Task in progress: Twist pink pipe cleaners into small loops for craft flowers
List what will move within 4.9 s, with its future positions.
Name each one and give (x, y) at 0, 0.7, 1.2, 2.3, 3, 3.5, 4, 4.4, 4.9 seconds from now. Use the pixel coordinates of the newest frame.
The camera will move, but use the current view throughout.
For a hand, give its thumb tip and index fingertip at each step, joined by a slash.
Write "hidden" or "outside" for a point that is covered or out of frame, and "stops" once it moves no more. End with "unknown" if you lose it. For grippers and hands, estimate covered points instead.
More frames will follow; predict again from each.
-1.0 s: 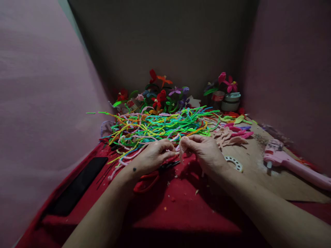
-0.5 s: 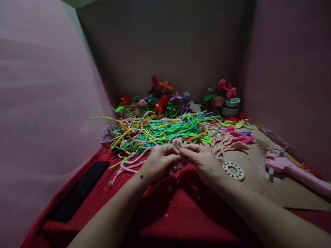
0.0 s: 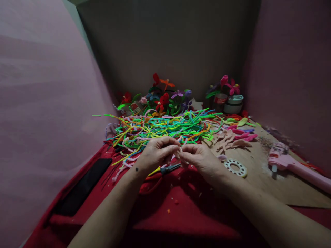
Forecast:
pale pink pipe cleaner loop: (179, 152) (182, 153) (178, 155) (173, 151) (175, 140) (181, 139) (179, 141) (179, 146) (179, 145)
left hand: (180, 147)/(181, 147) (180, 148)/(179, 153) (180, 148)/(175, 156) (176, 144)/(171, 150) (176, 152)/(172, 158) (162, 139)/(162, 140) (177, 146)/(178, 153) (177, 153)/(181, 153) (175, 152)/(180, 153)
right hand: (178, 153)/(179, 160) (178, 155)/(180, 163) (177, 155)/(180, 163) (171, 152)/(175, 163) (172, 143)/(180, 151) (181, 141)/(182, 147) (179, 145)/(179, 151) (180, 149)/(181, 151) (180, 150)/(178, 150)

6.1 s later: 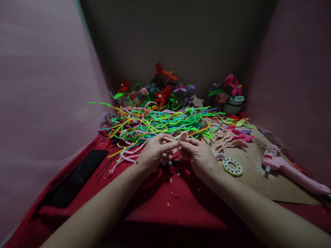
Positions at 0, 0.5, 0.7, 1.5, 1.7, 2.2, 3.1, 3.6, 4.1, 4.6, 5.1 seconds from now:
pale pink pipe cleaner loop: (182, 138) (177, 145) (176, 148) (183, 144) (183, 144) (185, 143) (182, 149) (184, 146) (181, 148) (185, 146) (186, 145)
left hand: (177, 142)/(176, 141) (178, 149)/(177, 148) (177, 149)/(178, 149) (178, 150)/(175, 155) (176, 145)/(174, 151) (181, 151)/(182, 149) (179, 152)/(183, 154) (183, 150)/(180, 159) (179, 154)/(179, 153) (182, 150)/(179, 160) (177, 159)/(180, 158)
right hand: (180, 142)/(180, 144) (174, 151)/(177, 157) (173, 156)/(176, 162) (180, 146)/(185, 155) (180, 145)/(185, 156) (183, 144)/(182, 147) (181, 150)/(184, 155) (185, 148)/(183, 152) (183, 149)/(185, 152) (182, 150)/(182, 156) (185, 146)/(186, 152)

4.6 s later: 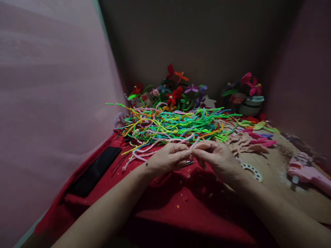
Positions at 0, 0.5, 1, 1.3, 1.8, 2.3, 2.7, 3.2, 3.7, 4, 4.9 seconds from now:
pale pink pipe cleaner loop: (197, 147) (198, 146) (199, 143) (197, 121) (229, 151) (233, 143) (236, 139) (237, 141) (237, 141) (237, 141) hidden
light pink pipe cleaner: hidden hidden hidden hidden hidden hidden hidden (172, 137) (172, 137) (186, 140) (182, 136)
left hand: (193, 151)/(190, 161) (187, 159)/(191, 159) (195, 153)/(193, 159) (199, 133)/(193, 139) (233, 159)/(219, 162) (232, 147)/(225, 150) (237, 137)/(232, 138) (219, 141)/(215, 145) (187, 149)/(185, 149) (182, 147)/(179, 153) (181, 144)/(181, 145)
right hand: (194, 151)/(194, 157) (197, 148)/(197, 154) (205, 138)/(198, 146) (192, 157)/(198, 171) (180, 197)/(187, 199) (184, 192)/(183, 197) (183, 192)/(187, 196) (182, 191)/(188, 197) (181, 191)/(192, 196) (182, 189)/(194, 194) (180, 166)/(174, 161)

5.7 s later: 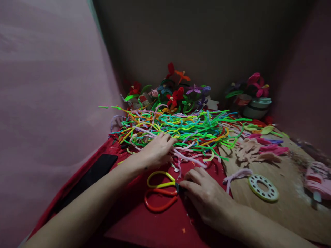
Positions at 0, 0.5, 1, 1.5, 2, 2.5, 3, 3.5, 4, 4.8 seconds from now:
light pink pipe cleaner: (155, 136) (160, 146) (161, 150) (169, 151) (170, 152) (170, 152) (158, 153) stops
thin lilac-pink pipe cleaner: hidden hidden hidden hidden hidden hidden (165, 138) (161, 131) (165, 131) (171, 141)
left hand: (174, 155)/(179, 144) (157, 142)/(162, 139) (160, 150)/(162, 150) (159, 150)/(158, 156) (165, 155)/(163, 154) (164, 152)/(162, 156) (154, 136)/(155, 135) (145, 133)/(149, 133) (146, 135)/(148, 137) (152, 148)/(150, 154)
right hand: (189, 192)/(179, 188) (187, 186)/(178, 184) (177, 167)/(173, 160) (195, 155)/(188, 158) (185, 154)/(183, 153) (186, 152)/(185, 154) (180, 150)/(178, 150) (173, 133)/(171, 138) (183, 129)/(182, 132) (193, 137)/(193, 139)

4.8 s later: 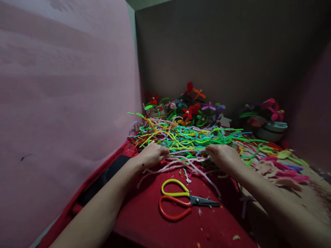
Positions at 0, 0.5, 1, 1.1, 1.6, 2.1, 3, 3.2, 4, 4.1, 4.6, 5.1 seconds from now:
thin lilac-pink pipe cleaner: (186, 152) (179, 146) hidden hidden hidden hidden hidden hidden hidden hidden hidden hidden
bunch of pink pipe cleaners: (173, 121) (176, 119) (180, 113) (184, 112) (198, 92) (211, 149) (208, 168) (205, 166) (199, 170) (199, 169) (200, 170) (202, 166)
left hand: (168, 156)/(165, 161) (173, 124)/(172, 124) (175, 113)/(173, 115) (176, 112)/(173, 115) (185, 98)/(182, 100) (211, 156)/(205, 158) (178, 165)/(170, 172) (176, 159)/(168, 165) (169, 162)/(161, 167) stops
right hand: (208, 151)/(207, 152) (196, 149)/(198, 158) (193, 162)/(193, 165) (193, 162)/(193, 165) (201, 155)/(196, 152) (212, 152)/(206, 140) (227, 168)/(227, 177) (225, 168)/(229, 176) (219, 179)/(225, 190) (218, 179)/(224, 189) (220, 180)/(228, 190) (223, 173)/(228, 180)

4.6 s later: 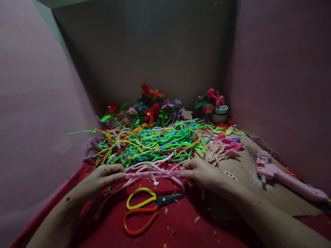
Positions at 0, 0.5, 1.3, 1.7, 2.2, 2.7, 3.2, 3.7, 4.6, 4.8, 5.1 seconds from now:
bunch of pink pipe cleaners: (153, 174) (153, 170) (153, 174) (148, 177) (135, 187) stops
left hand: (126, 175)/(121, 183) (125, 176)/(120, 183) (127, 179)/(122, 187) (128, 187)/(128, 191) (126, 172)/(129, 173) (144, 167)/(142, 170) (142, 153)/(145, 149) (136, 142)/(137, 141) (147, 174)/(148, 163) (146, 176)/(149, 166) (132, 161)/(130, 167)
right hand: (180, 174)/(187, 182) (181, 167)/(186, 172) (182, 168)/(180, 173) (180, 174)/(178, 175) (176, 170)/(176, 174) (165, 162)/(159, 157) (164, 170)/(164, 174) (163, 172)/(163, 174) (156, 160)/(149, 162) (143, 158)/(134, 156) (146, 162)/(144, 158)

